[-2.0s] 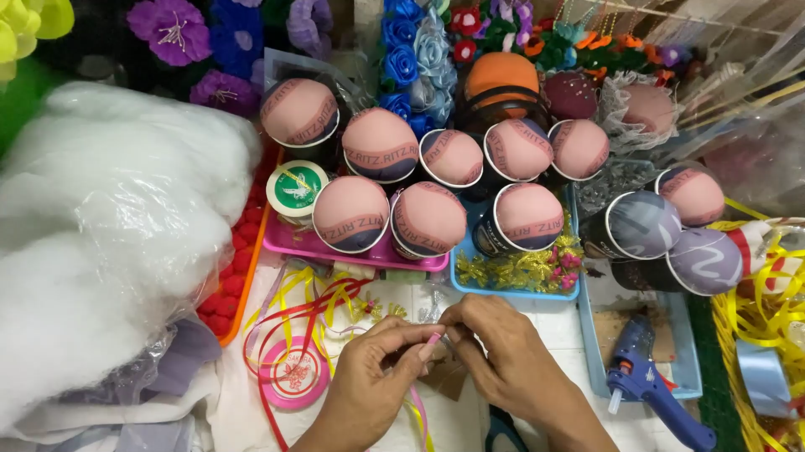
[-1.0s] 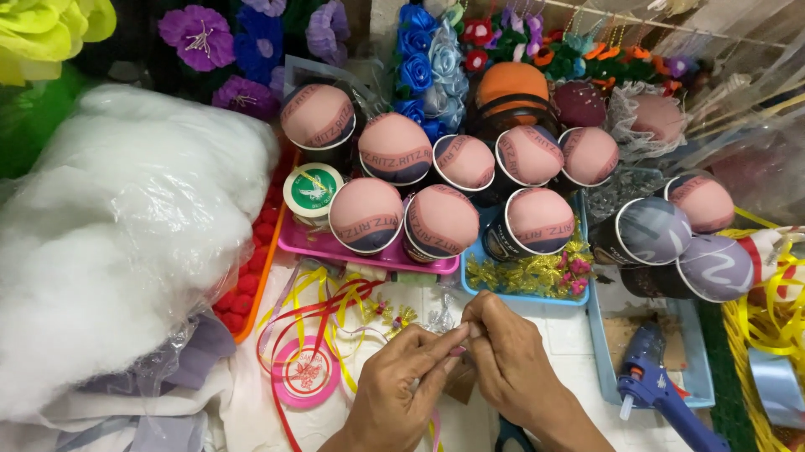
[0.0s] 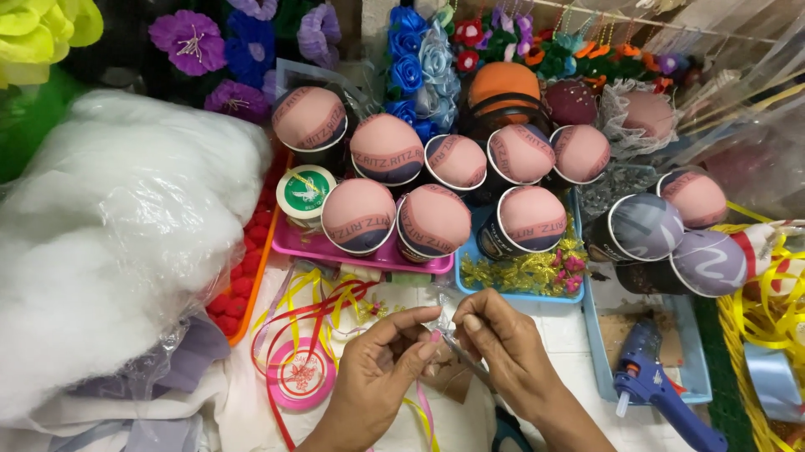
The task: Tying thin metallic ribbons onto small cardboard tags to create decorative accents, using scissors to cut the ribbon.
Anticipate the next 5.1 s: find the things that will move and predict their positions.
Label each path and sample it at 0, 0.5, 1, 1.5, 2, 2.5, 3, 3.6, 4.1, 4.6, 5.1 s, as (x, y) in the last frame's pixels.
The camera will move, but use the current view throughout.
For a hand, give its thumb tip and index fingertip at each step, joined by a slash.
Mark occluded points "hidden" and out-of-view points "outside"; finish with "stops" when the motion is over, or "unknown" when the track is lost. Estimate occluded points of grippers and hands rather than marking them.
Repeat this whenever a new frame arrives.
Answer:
thin pink ribbon with small gold ornament: (426, 377) (419, 387) (425, 397) (427, 380) (425, 385) (424, 392) (422, 389) (422, 383) (422, 385) (427, 384) (423, 393)
left hand: (434, 346)/(440, 313) (417, 336)/(434, 316) (410, 342)/(434, 314) (426, 344)/(424, 298) (432, 345)/(439, 345) (427, 342)/(433, 343) (424, 341)/(430, 348) (423, 334)/(433, 334) (427, 341)/(435, 342) stops
right hand: (466, 318)/(457, 327) (461, 326)/(442, 337) (457, 340)/(435, 350) (452, 332)/(442, 331) (457, 332)/(445, 336) (446, 335)/(441, 335) (433, 342)/(437, 336) (433, 347)/(431, 324) (449, 335)/(444, 341) (450, 335)/(446, 339) (434, 339)/(440, 334)

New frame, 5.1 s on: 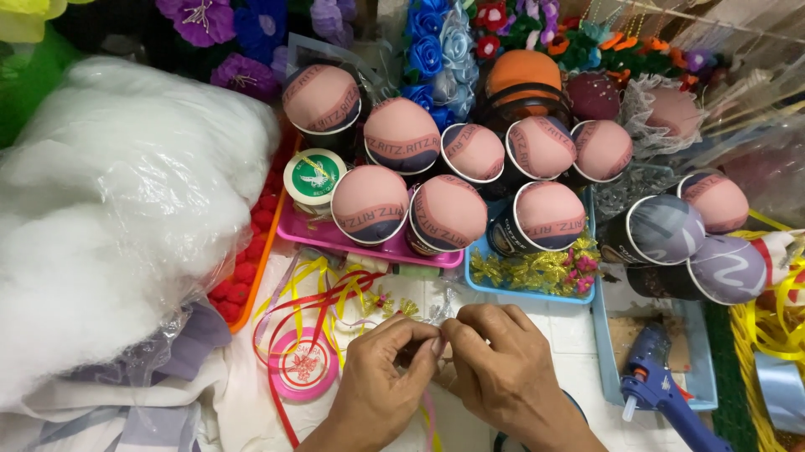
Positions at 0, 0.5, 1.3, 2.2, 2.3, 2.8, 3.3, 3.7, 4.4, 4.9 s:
thin pink ribbon with small gold ornament: (430, 392) (427, 370) (423, 376) (441, 354) (442, 355) (435, 371) (424, 389) (424, 390) (426, 379) (421, 386)
right hand: (444, 338)/(449, 332) (460, 339)/(440, 327) (457, 350)/(436, 324) (458, 337)/(445, 323) (452, 340)/(447, 332) (465, 336)/(462, 346) (457, 337)/(457, 339) (459, 340)/(447, 333) (450, 333)/(443, 323) (455, 338)/(448, 336)

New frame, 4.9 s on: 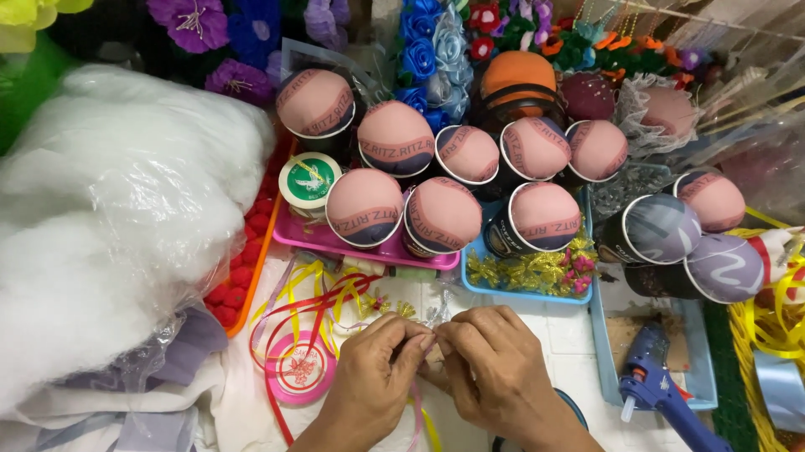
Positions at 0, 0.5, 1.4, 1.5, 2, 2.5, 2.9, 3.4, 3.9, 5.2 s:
thin pink ribbon with small gold ornament: (418, 389) (420, 389) (420, 392) (421, 392) (418, 383) (421, 370) (416, 370) (414, 377) (412, 383) (419, 391)
right hand: (451, 341)/(444, 339) (449, 336)/(449, 343) (454, 335)/(453, 346) (451, 336)/(449, 343) (443, 341)/(440, 338) (446, 341)/(441, 330) (438, 341)/(445, 337) (420, 352)/(452, 348) (444, 343)/(449, 351) (447, 345)/(453, 355)

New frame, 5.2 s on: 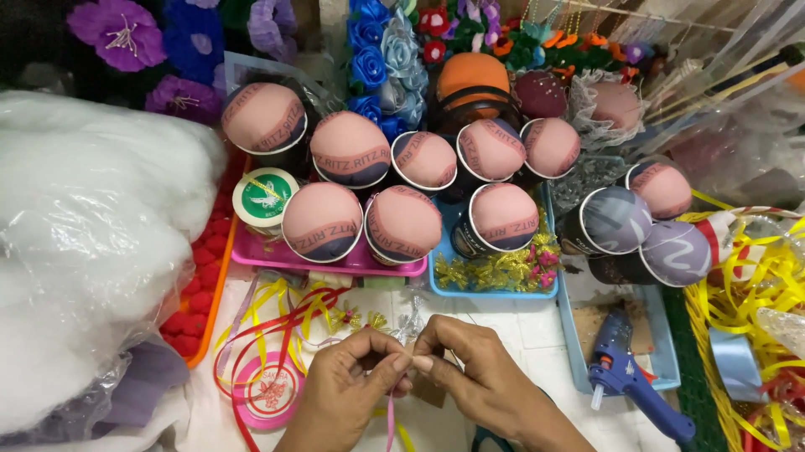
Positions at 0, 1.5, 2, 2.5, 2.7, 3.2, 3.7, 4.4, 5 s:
thin pink ribbon with small gold ornament: (391, 404) (387, 398) (385, 409) (386, 414) (387, 415) (381, 407) (381, 410) (380, 392) (381, 392)
thin metal needle: hidden (478, 331) (489, 339) (500, 347) (497, 359) hidden hidden (406, 358) (406, 364)
left hand: (405, 357)/(405, 361) (396, 346)/(398, 350) (396, 344)/(398, 348) (395, 346)/(397, 350) (396, 347)/(398, 351) (386, 340)/(389, 346) (385, 342)/(388, 344) (384, 349)/(386, 358) (386, 353)/(386, 361)
right hand: (415, 356)/(423, 365) (530, 305)/(518, 306) (501, 344)/(488, 339) (504, 329)/(510, 339) (525, 325)/(527, 327) (658, 306)/(648, 305) (666, 308)/(681, 322) (421, 358)/(427, 369) (420, 361)/(427, 375)

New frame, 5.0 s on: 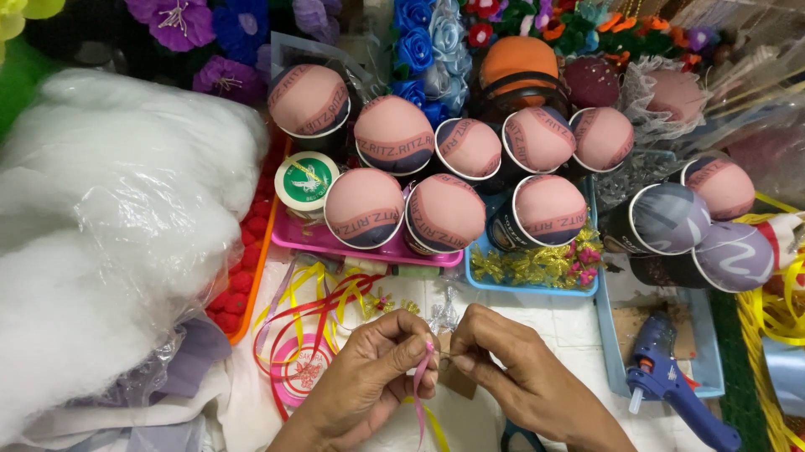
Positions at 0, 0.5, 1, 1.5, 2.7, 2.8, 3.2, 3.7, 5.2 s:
right hand: (460, 352)/(466, 366) (458, 352)/(464, 363) (451, 355)/(454, 366) (449, 356)/(450, 367) (445, 355)/(450, 367) (445, 353)/(451, 365) stops

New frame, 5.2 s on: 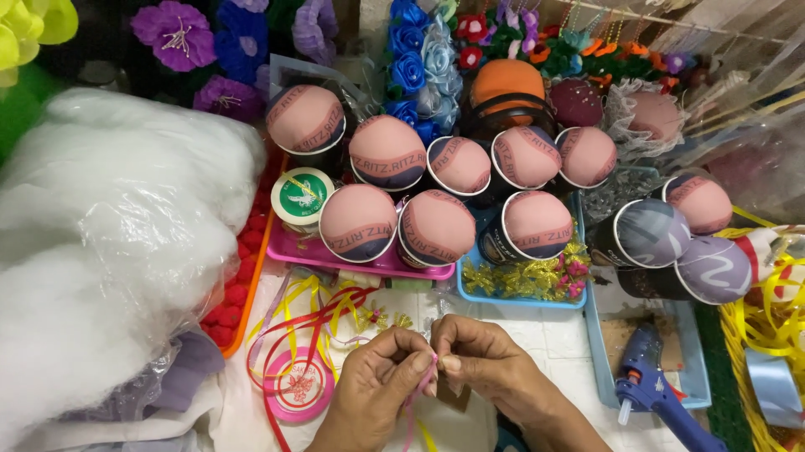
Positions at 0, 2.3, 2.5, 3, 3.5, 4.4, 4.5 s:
thin pink ribbon with small gold ornament: (413, 394) (410, 336) (410, 336) (410, 336) (410, 336) hidden hidden
thin metal needle: (438, 359) hidden hidden (537, 383) (516, 381) (502, 370) (502, 371)
left hand: (425, 356)/(431, 359) (530, 344)/(549, 343) (543, 347)/(550, 348) (521, 379)/(509, 377) (496, 381)/(485, 375) (493, 367)/(480, 368) (493, 366)/(481, 369)

